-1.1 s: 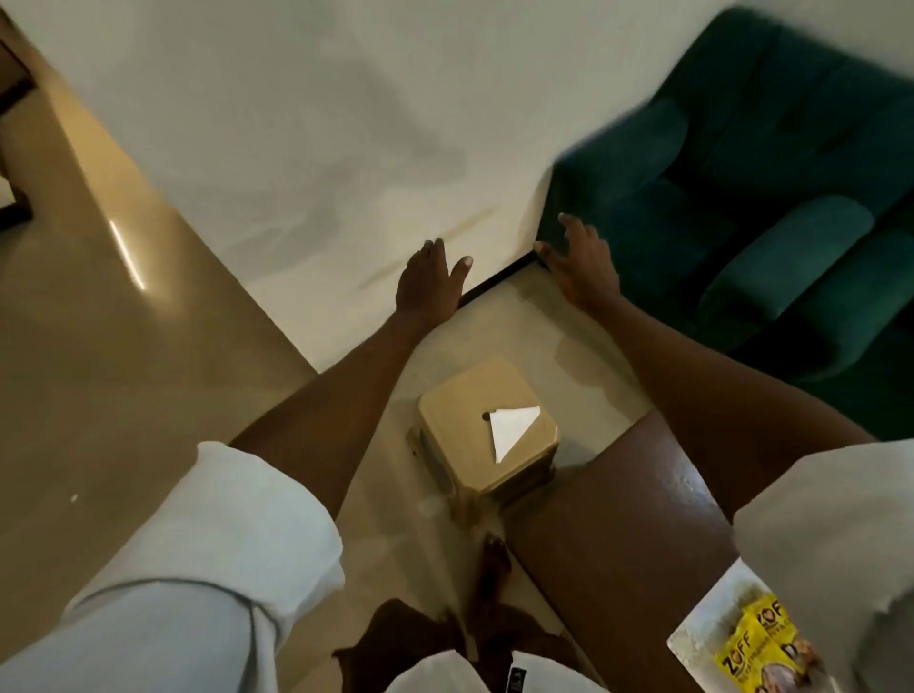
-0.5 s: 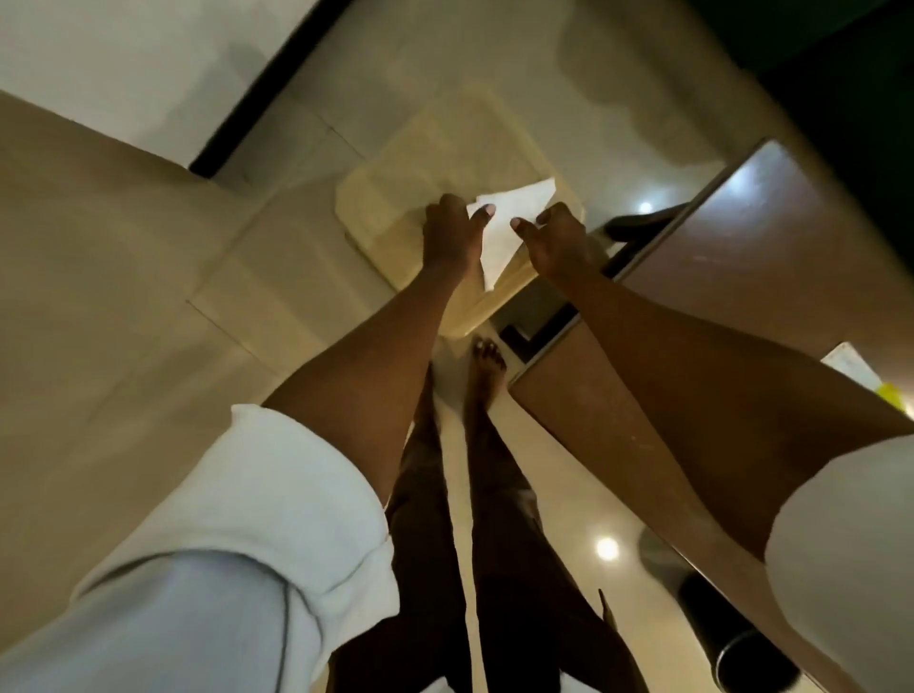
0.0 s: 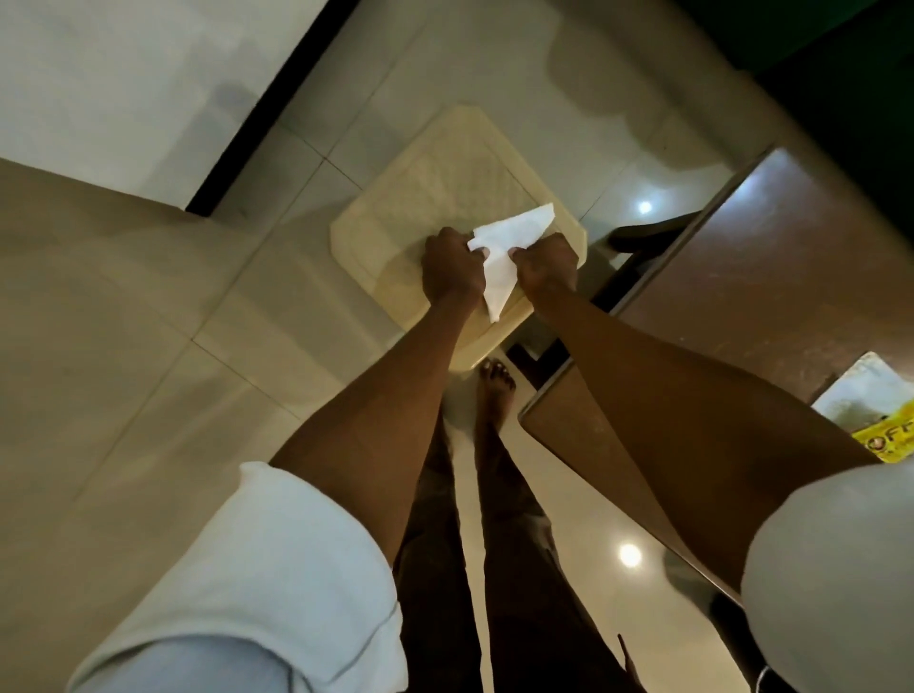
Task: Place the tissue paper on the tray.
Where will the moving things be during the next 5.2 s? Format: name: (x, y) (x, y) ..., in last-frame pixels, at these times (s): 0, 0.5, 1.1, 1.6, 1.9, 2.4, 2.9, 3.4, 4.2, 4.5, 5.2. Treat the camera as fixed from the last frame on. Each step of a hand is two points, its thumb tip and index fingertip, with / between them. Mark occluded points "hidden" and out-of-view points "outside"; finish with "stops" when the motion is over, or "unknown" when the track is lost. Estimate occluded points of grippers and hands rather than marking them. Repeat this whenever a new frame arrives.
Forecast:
white folded tissue paper: (503, 250) (552, 161) hidden hidden hidden hidden hidden outside outside outside outside
left hand: (485, 244)/(457, 239) (544, 150)/(489, 134) unknown
right hand: (516, 244)/(534, 242) (577, 151)/(625, 127) unknown

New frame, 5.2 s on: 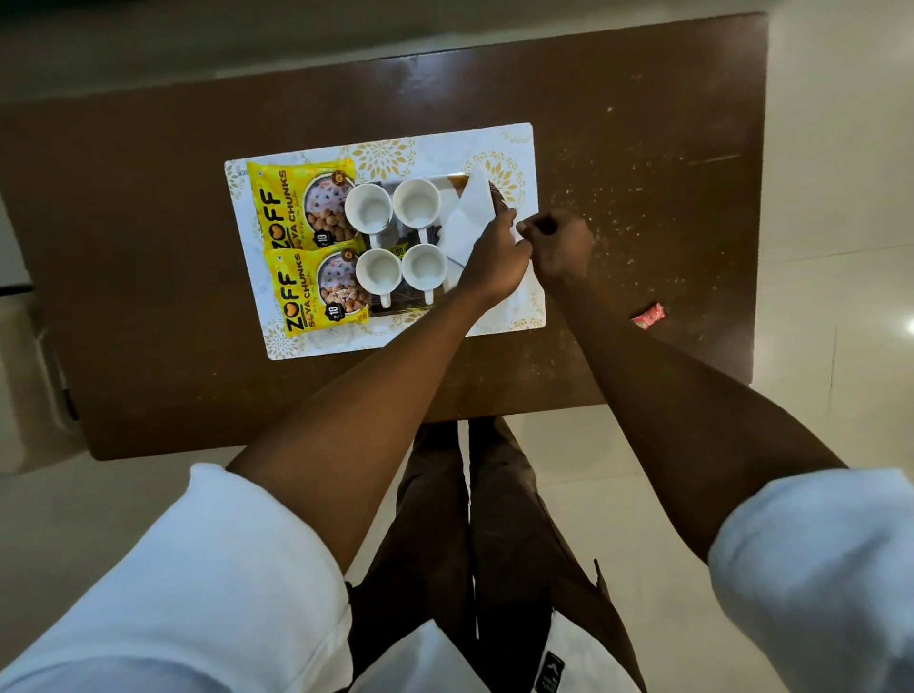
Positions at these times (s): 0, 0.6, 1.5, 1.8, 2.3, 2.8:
small red candy wrapper: (648, 316) (648, 317) (647, 318) (608, 282) (542, 243) (533, 242)
left hand: (525, 239)/(514, 213) (607, 283)/(599, 252) (640, 323)/(645, 307) (605, 293)/(604, 275) (545, 255)/(547, 242) (530, 259)/(535, 233)
right hand: (525, 225)/(526, 228) (632, 266)/(639, 265) (661, 316)/(664, 307) (629, 286)/(627, 273) (558, 238)/(553, 225) (546, 235)/(542, 222)

